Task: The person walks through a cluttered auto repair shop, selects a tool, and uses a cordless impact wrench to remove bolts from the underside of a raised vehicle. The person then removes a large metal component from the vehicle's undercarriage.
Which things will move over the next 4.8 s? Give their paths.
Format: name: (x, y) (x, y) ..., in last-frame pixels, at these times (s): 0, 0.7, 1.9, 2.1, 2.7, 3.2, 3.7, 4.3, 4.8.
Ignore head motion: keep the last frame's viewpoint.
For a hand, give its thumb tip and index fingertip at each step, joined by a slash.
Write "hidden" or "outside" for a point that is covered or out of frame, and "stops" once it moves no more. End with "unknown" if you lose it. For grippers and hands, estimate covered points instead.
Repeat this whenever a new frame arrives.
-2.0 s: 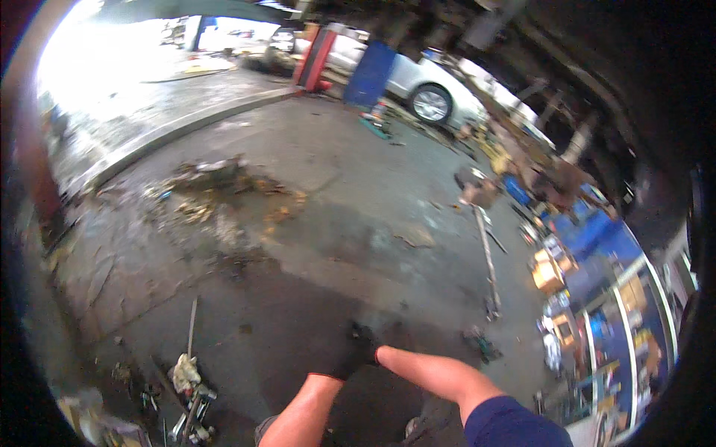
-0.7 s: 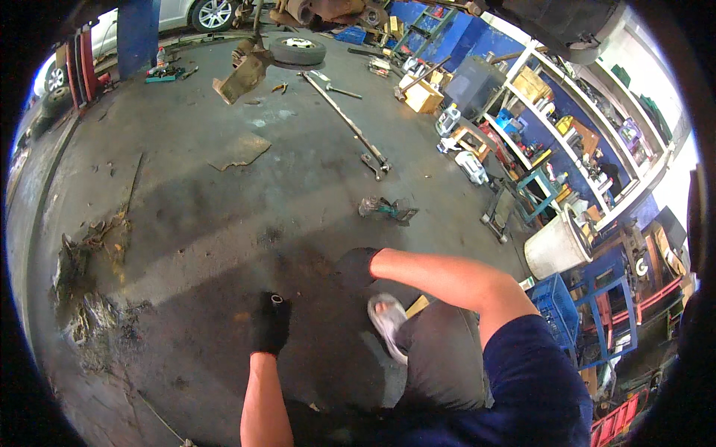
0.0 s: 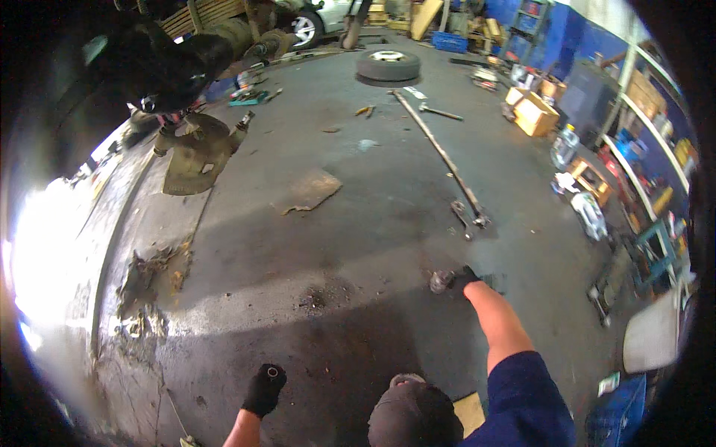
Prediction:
teal cordless impact wrench: (459, 283) (424, 332) (336, 267) (337, 269) (303, 215) (269, 155) (278, 158) (277, 153) (280, 143)
chrome deep socket: (272, 373) (341, 247) (318, 184) (315, 186) (297, 118) (268, 77) (285, 79) (278, 81) (279, 67)
left hand: (283, 378)/(279, 373) (359, 253)/(356, 252) (308, 164)/(318, 163) (308, 167)/(320, 168) (262, 183)/(264, 162) (258, 221)/(242, 200) (241, 209)/(224, 192) (231, 207)/(224, 190) (251, 204)/(230, 180)
right hand: (445, 287)/(447, 276) (403, 321)/(398, 322) (330, 233)/(332, 242) (329, 234)/(332, 246) (299, 157)/(303, 146) (255, 110)/(258, 102) (272, 117)/(271, 121) (273, 115)/(263, 120) (265, 95)/(260, 98)

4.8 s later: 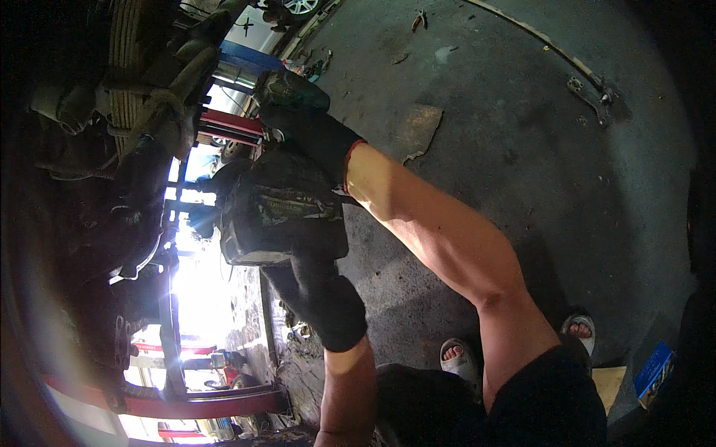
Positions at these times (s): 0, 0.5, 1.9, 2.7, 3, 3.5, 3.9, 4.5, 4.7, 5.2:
teal cordless impact wrench: (289, 165) (293, 166) (312, 155) (321, 157) (341, 165) (383, 165) (299, 183) (294, 188) (289, 186) (277, 191)
chrome deep socket: (235, 82) (235, 71) (233, 75) (244, 73) (262, 81) (306, 80) (238, 110) (231, 110) (227, 110) (219, 112)
left hand: (302, 250)/(273, 230) (310, 246)/(271, 228) (353, 229)/(290, 214) (347, 235)/(316, 213) (322, 251)/(295, 224) (278, 171)/(266, 149) (322, 255)/(296, 239) (331, 251)/(324, 244) (323, 251)/(322, 246) (297, 251)/(285, 233)
right hand: (261, 107)/(262, 111) (263, 110)/(261, 97) (266, 98)/(262, 89) (274, 102)/(268, 92) (299, 115)/(292, 104) (340, 101)/(331, 94) (261, 134)/(260, 120) (255, 132)/(250, 116) (253, 140)/(249, 125) (236, 141)/(236, 135)

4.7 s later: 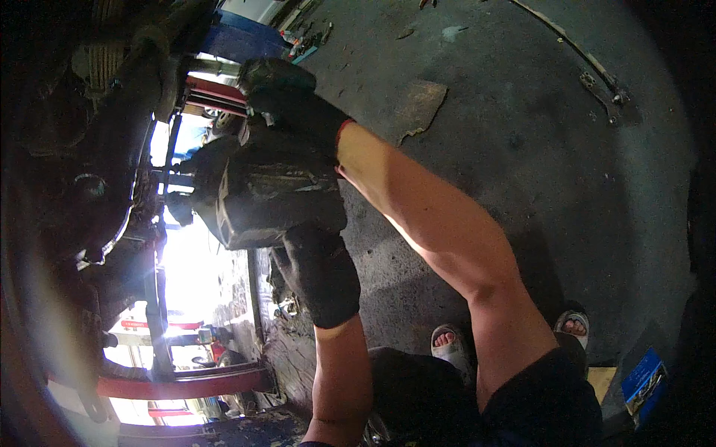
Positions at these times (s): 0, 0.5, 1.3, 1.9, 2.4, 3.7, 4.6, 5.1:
teal cordless impact wrench: (282, 154) (268, 159) (270, 157) (277, 156) (307, 163) (425, 210) (284, 191) (284, 192)
chrome deep socket: (217, 68) (208, 72) (206, 72) (211, 71) (237, 72) (302, 121) (204, 105) (199, 109)
left hand: (317, 228)/(317, 222) (289, 228)/(275, 206) (289, 235)/(279, 201) (293, 233)/(286, 200) (324, 236)/(306, 215) (263, 128)/(260, 106) (356, 265)/(361, 269) (350, 262)/(342, 251)
right hand: (245, 104)/(241, 88) (226, 106)/(227, 99) (226, 110)/(223, 97) (237, 100)/(236, 96) (259, 108)/(255, 95) (338, 146)/(335, 131) (238, 136)/(232, 123) (234, 139)/(229, 126)

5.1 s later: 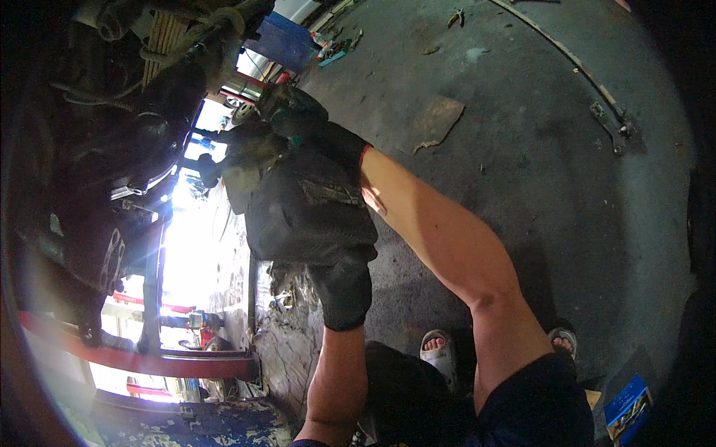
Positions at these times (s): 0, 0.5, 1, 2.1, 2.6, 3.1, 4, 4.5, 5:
teal cordless impact wrench: (307, 175) (315, 171) (324, 169) (457, 203) (511, 241) (583, 280) (586, 269) (591, 261) (591, 261)
chrome deep socket: (242, 89) (242, 89) (252, 90) (373, 134) (450, 172) (557, 217) (569, 220) stops
left hand: (359, 242)/(352, 234) (363, 237)/(366, 228) (372, 234)/(370, 227) (353, 163)/(346, 147) (389, 145)/(400, 138) (466, 170)/(465, 173) (551, 227)/(555, 224) (592, 298)/(600, 286) (516, 227)/(523, 220)
right hand: (266, 123)/(262, 111) (297, 153)/(294, 143) (295, 146)/(294, 138) (422, 166)/(420, 175) (495, 213)/(493, 222) (577, 252)/(576, 249) (601, 256)/(597, 250) (625, 350)/(620, 348) (616, 423)/(619, 420)

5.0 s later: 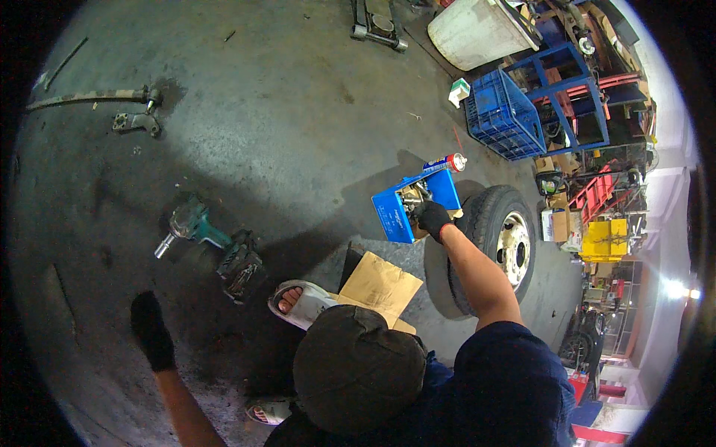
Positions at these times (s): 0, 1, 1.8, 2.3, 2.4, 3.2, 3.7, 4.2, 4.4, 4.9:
teal cordless impact wrench: (215, 238) (215, 238) (215, 238) (200, 265) (160, 304) hidden hidden hidden hidden hidden
chrome deep socket: (164, 246) (164, 246) (164, 246) (140, 245) (88, 276) hidden hidden hidden hidden hidden
left hand: (153, 308)/(149, 295) (163, 309)/(159, 298) (189, 294)/(184, 287) (143, 329)/(135, 316) (119, 365)/(107, 352) unknown
right hand: (416, 219)/(415, 215) (404, 200)/(404, 198) (249, 220)/(246, 210) (171, 249)/(169, 248) (129, 281)/(132, 281) unknown

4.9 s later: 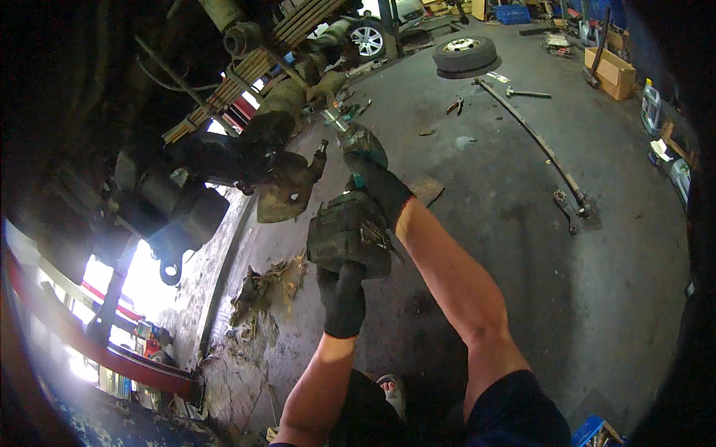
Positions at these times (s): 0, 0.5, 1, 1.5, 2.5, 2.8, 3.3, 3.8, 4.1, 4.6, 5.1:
teal cordless impact wrench: (355, 199) (363, 204) (430, 224) (508, 212) (637, 211) (643, 177) (644, 129) (627, 86) (613, 66) (589, 42) outside
chrome deep socket: (336, 120) (344, 119) (405, 141) (507, 141) (647, 155) (646, 121) (637, 90) (624, 65) (607, 50) (577, 26) outside
left hand: (348, 261)/(344, 243) (324, 265)/(316, 240) (347, 258)/(346, 231) (401, 253)/(397, 234) (616, 237)/(616, 224) (623, 231)/(623, 236) (602, 194)/(601, 199) (562, 90)/(554, 88) (602, 77)/(595, 79) (605, 79)/(606, 86) (540, 59)/(540, 63)
right hand: (345, 163)/(345, 168) (359, 169)/(356, 172) (420, 166)/(417, 162) (506, 165)/(503, 164) (639, 190)/(634, 200) (645, 151)/(640, 160) (641, 112)/(636, 120) (625, 81)/(622, 86) (610, 64)/(608, 69) (585, 35)/(584, 41) outside/(537, 2)

